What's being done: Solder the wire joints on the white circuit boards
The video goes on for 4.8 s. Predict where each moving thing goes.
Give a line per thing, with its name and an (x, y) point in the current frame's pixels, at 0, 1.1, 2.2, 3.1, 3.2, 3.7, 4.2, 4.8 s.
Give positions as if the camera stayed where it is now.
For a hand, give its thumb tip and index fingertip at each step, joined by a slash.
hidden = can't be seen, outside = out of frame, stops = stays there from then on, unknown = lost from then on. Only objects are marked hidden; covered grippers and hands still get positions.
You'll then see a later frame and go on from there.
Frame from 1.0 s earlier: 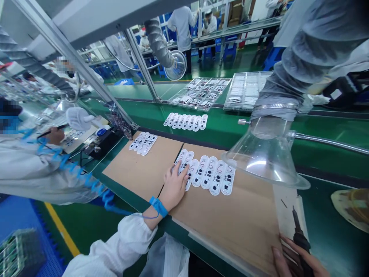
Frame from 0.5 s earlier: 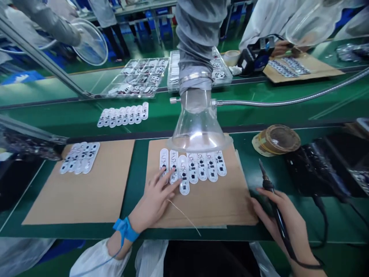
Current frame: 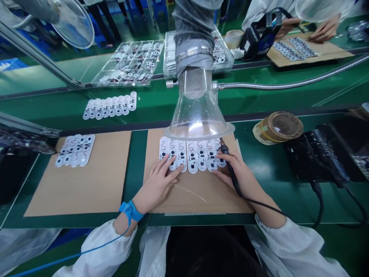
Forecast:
black soldering iron: (231, 169) (244, 177) (269, 168) (265, 172) (265, 172) (267, 172) (264, 171) (263, 165)
thin solder wire: (190, 192) (203, 176) (204, 153) (208, 154) (208, 154) (207, 153) (207, 154) (201, 153)
left hand: (172, 179)/(184, 166) (185, 171)/(190, 181) (199, 155)/(194, 163) (200, 156)/(195, 163) (201, 157)/(195, 164) (198, 154)/(194, 163) (200, 155)/(194, 163) (192, 153)/(188, 163)
right hand: (215, 169)/(216, 157) (222, 182)/(227, 168) (263, 163)/(261, 164) (253, 166)/(252, 165) (253, 166)/(252, 165) (253, 165)/(253, 165) (248, 165)/(248, 163) (255, 158)/(252, 162)

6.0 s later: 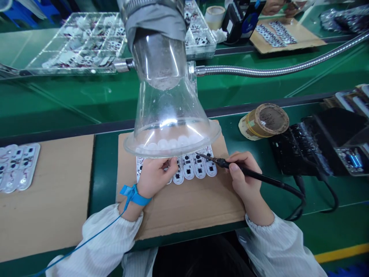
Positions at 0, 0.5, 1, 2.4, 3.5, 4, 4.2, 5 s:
black soldering iron: (241, 169) (238, 170) (238, 175) (228, 174) (218, 178) (215, 178) (216, 177) (212, 178)
thin solder wire: (183, 155) (185, 156) hidden hidden (165, 158) stops
left hand: (174, 158)/(170, 169) (178, 160)/(175, 170) (157, 154)/(160, 151) (161, 156)/(162, 157) (156, 157)/(155, 162) stops
right hand: (229, 162)/(229, 164) (222, 165)/(223, 164) (225, 167)/(224, 166) (215, 166)/(214, 166) (208, 170)/(206, 169) (204, 171)/(203, 169) (206, 170)/(205, 169) (200, 171)/(199, 169)

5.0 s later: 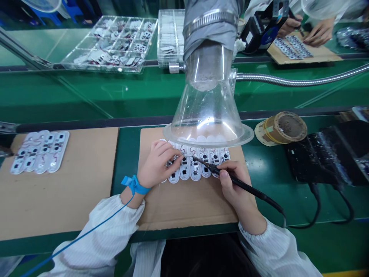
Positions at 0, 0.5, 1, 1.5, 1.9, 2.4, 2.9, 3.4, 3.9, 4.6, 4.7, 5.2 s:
black soldering iron: (232, 178) (214, 186) (221, 176) (223, 176) (219, 175) (220, 174) (216, 175) (216, 175) (212, 177) (210, 175) (211, 176) (205, 177)
thin solder wire: (187, 156) (172, 151) (157, 146) (159, 148) (162, 148) (160, 148) (160, 148) (159, 147) (154, 147) stops
left hand: (181, 155)/(180, 158) (193, 185)/(195, 188) (155, 147)/(154, 148) (154, 146)/(153, 146) (157, 147)/(155, 146) (155, 146)/(153, 146) (156, 147)/(153, 147) (155, 146)/(153, 146) (151, 145)/(148, 146) stops
right hand: (219, 170)/(218, 169) (199, 185)/(195, 184) (209, 174)/(207, 162) (212, 169)/(213, 167) (206, 171)/(209, 167) (211, 170)/(213, 167) (204, 171)/(206, 167) (205, 172)/(206, 167) (201, 173)/(202, 171) (200, 172)/(201, 169) (202, 173)/(202, 169) (193, 175)/(194, 169)

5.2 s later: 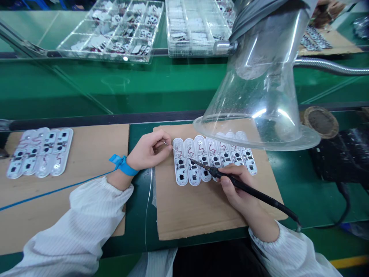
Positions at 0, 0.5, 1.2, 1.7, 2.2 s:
black soldering iron: (234, 180) (235, 181) (226, 181) (225, 181) (221, 181)
left hand: (169, 147)/(168, 147) (161, 142)/(158, 143) (164, 145)/(162, 145) stops
right hand: (218, 178)/(219, 172) (221, 178)/(221, 172) (211, 177)/(211, 172) (210, 176)/(211, 172) (205, 178)/(207, 171)

